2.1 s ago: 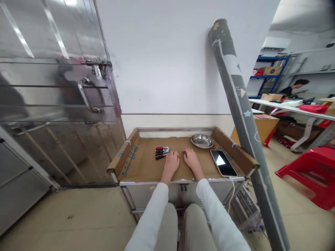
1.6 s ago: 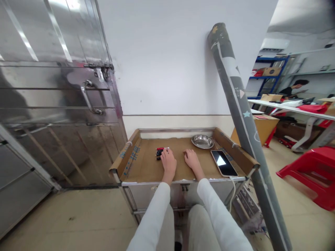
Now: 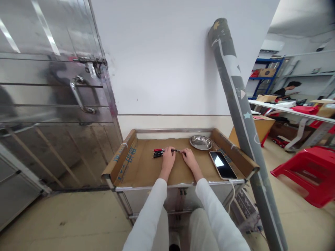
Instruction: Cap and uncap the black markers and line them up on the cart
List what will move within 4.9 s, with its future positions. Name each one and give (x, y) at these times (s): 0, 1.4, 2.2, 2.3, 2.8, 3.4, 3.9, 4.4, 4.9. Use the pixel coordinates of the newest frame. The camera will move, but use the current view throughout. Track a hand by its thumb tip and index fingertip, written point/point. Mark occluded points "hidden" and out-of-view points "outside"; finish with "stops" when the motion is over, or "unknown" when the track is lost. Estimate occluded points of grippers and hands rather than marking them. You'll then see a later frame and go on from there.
black marker: (159, 155) (159, 155) (159, 155) (159, 155) (159, 155) (159, 155) (158, 157) (169, 155) (176, 155)
left hand: (174, 152)/(175, 150) (180, 155)/(179, 154) (175, 154)/(177, 153) (174, 154)/(176, 152) (173, 153)/(173, 151) (170, 154)/(169, 152) (167, 156)/(166, 153) (171, 154)/(170, 153) (178, 155)/(176, 153)

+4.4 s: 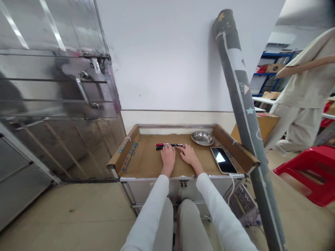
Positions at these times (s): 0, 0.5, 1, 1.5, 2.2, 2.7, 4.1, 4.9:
black marker: (170, 149) (177, 149) (177, 147) stops
left hand: (172, 149)/(171, 148) (179, 150)/(177, 147) (176, 145)/(174, 145) (171, 143)/(171, 145) (174, 150)/(177, 150) (177, 151)/(179, 150) (172, 147)/(175, 146) (171, 147)/(171, 147)
right hand: (181, 152)/(176, 147) (182, 152)/(178, 149) (181, 151)/(180, 149) (182, 150)/(181, 151) (180, 151)/(179, 150) (182, 151)/(180, 150) (184, 148)/(183, 144) (185, 148)/(184, 148)

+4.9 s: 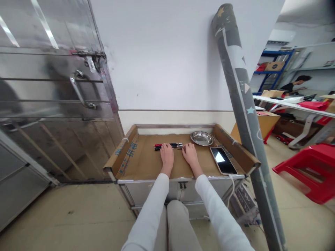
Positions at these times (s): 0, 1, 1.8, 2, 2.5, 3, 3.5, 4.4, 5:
black marker: (159, 149) (159, 149) (168, 148) (171, 148) (176, 148) stops
left hand: (170, 147)/(171, 147) (165, 151)/(164, 148) (166, 151)/(165, 148) (166, 151)/(165, 149) (178, 150)/(178, 149) (176, 147)/(176, 145) (174, 146)/(176, 145) (171, 145)/(172, 143) (173, 150)/(174, 150)
right hand: (184, 148)/(184, 148) (180, 153)/(174, 149) (181, 152)/(175, 147) (181, 153)/(176, 147) (181, 151)/(178, 147) (181, 152)/(180, 149) stops

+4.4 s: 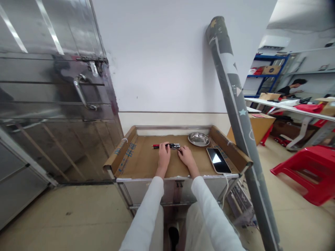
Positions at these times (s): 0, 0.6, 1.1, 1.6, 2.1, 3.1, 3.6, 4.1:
left hand: (168, 145)/(169, 144) (170, 151)/(171, 150) (170, 151)/(172, 149) (172, 152)/(174, 151) (171, 152)/(174, 152) (170, 153)/(172, 153) stops

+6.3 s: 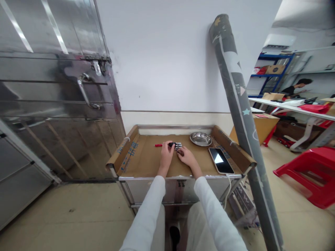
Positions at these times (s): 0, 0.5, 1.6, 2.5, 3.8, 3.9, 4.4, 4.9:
red marker: (161, 145) (161, 145) (161, 145) (161, 145) (160, 145) (160, 145) (168, 147) (177, 148)
left hand: (173, 145)/(172, 143) (167, 144)/(166, 141) (173, 152)/(176, 151) (174, 152)/(174, 152) (166, 149)/(167, 144) (165, 149)/(167, 142) (163, 150)/(163, 147) (177, 152)/(180, 150)
right hand: (179, 154)/(177, 153) (180, 152)/(178, 152) (179, 153)/(178, 152) (181, 152)/(179, 151) (180, 155)/(174, 153) (180, 155)/(174, 153) (179, 155)/(174, 153) (181, 153)/(178, 146)

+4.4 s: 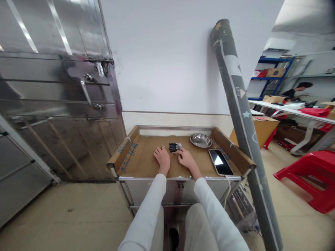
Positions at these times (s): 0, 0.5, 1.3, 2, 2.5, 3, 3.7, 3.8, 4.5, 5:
red marker: (168, 148) (177, 149) (177, 149) (176, 151) stops
left hand: (163, 150)/(164, 148) (178, 153)/(180, 151) (174, 147)/(174, 144) (169, 146)/(170, 145) (173, 151)/(174, 151) (172, 154)/(173, 152) (175, 155)/(176, 155) (176, 155)/(176, 155) (166, 152)/(168, 151) (166, 152)/(166, 150)
right hand: (180, 156)/(174, 154) (181, 154)/(178, 147) (180, 155)/(178, 152) (182, 152)/(180, 152) (183, 152)/(181, 152) (183, 152)/(182, 152) (182, 156)/(179, 155) (182, 155)/(180, 155) (186, 153)/(187, 148) (186, 153)/(187, 150)

